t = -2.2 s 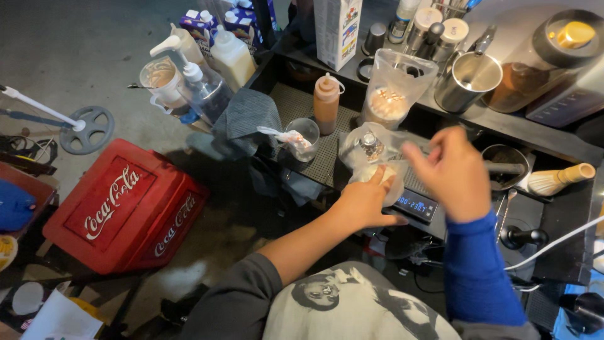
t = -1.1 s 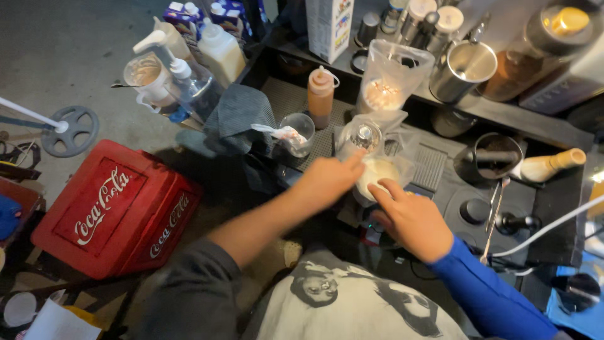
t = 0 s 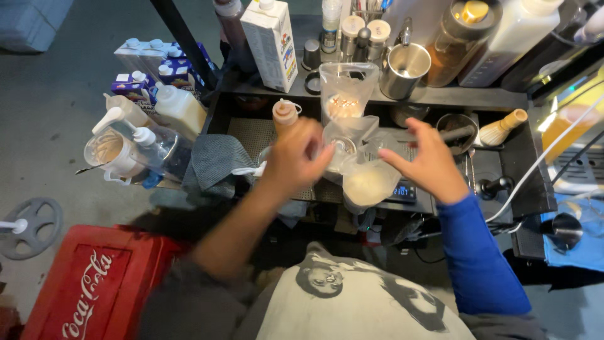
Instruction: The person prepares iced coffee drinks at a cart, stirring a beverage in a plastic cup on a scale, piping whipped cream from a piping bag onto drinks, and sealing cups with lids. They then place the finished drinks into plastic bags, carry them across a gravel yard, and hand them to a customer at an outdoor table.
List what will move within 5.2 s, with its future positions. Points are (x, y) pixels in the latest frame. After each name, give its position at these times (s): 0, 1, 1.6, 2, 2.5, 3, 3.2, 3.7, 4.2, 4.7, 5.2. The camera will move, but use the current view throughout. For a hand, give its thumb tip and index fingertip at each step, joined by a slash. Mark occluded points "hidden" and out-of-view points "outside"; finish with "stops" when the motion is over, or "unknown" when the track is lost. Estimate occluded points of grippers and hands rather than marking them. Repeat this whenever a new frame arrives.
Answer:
clear plastic bag bundle with two lidded drinks: (359, 170) (328, 177) (335, 193) (564, 238) outside outside outside outside outside outside outside
bagged drink with whipped cream and caramel drizzle: (344, 104) (328, 110) (389, 122) outside outside outside outside outside outside outside outside
left hand: (326, 153)/(313, 151) (308, 145)/(319, 145) (313, 144)/(333, 158) (541, 150)/(521, 193) outside outside outside outside outside outside outside
right hand: (386, 155)/(406, 126) (314, 81)/(316, 77) (395, 80)/(397, 95) outside outside outside outside outside outside outside outside

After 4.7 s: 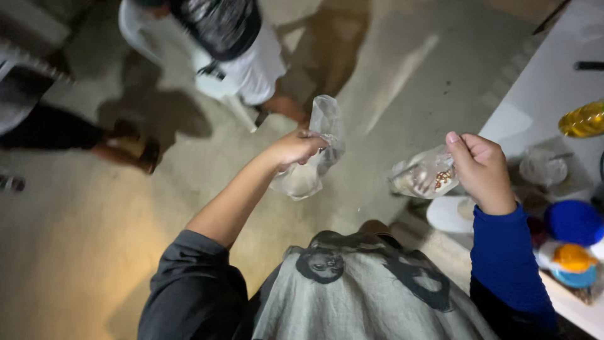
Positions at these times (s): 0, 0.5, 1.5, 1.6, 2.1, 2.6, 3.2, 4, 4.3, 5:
clear plastic bag bundle with two lidded drinks: (308, 164) (385, 27) outside outside outside outside outside outside outside outside
bagged drink with whipped cream and caramel drizzle: (427, 177) (482, 15) outside outside outside outside outside outside outside outside
left hand: (325, 144)/(328, 147) (384, 15)/(384, 24) outside outside outside outside outside outside outside outside
right hand: (451, 136)/(450, 158) outside/(502, 4) outside outside outside outside outside outside outside outside

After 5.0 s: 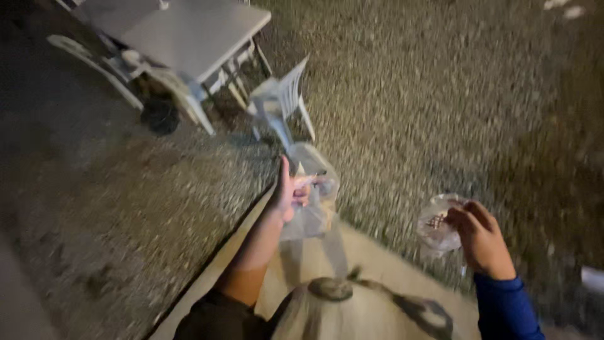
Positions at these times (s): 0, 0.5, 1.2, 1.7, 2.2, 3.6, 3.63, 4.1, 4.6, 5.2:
clear plastic bag bundle with two lidded drinks: (312, 198) (334, 101) outside outside outside outside outside outside outside outside
bagged drink with whipped cream and caramel drizzle: (439, 225) (425, 80) outside outside outside outside outside outside outside outside
left hand: (282, 160)/(325, 184) (312, 74)/(343, 93) outside outside outside outside outside outside outside outside
right hand: (458, 224)/(454, 213) (446, 67)/(440, 67) outside outside outside outside outside outside outside outside

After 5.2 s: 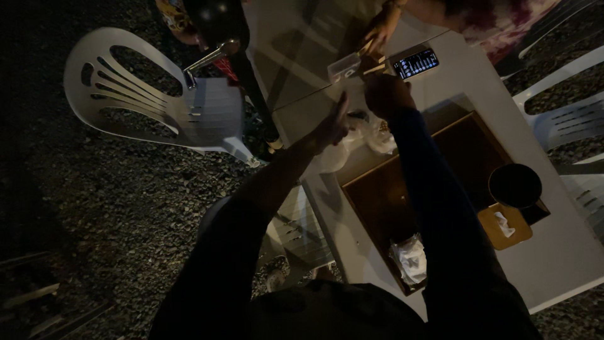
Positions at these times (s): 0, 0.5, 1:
clear plastic bag bundle with two lidded drinks: (340, 146) (342, 146) (296, 140)
left hand: (354, 113)/(351, 88) (362, 118)/(364, 73) (289, 90)/(285, 58)
right hand: (374, 94)/(379, 94) (376, 98)/(382, 97) (358, 84)/(375, 61)

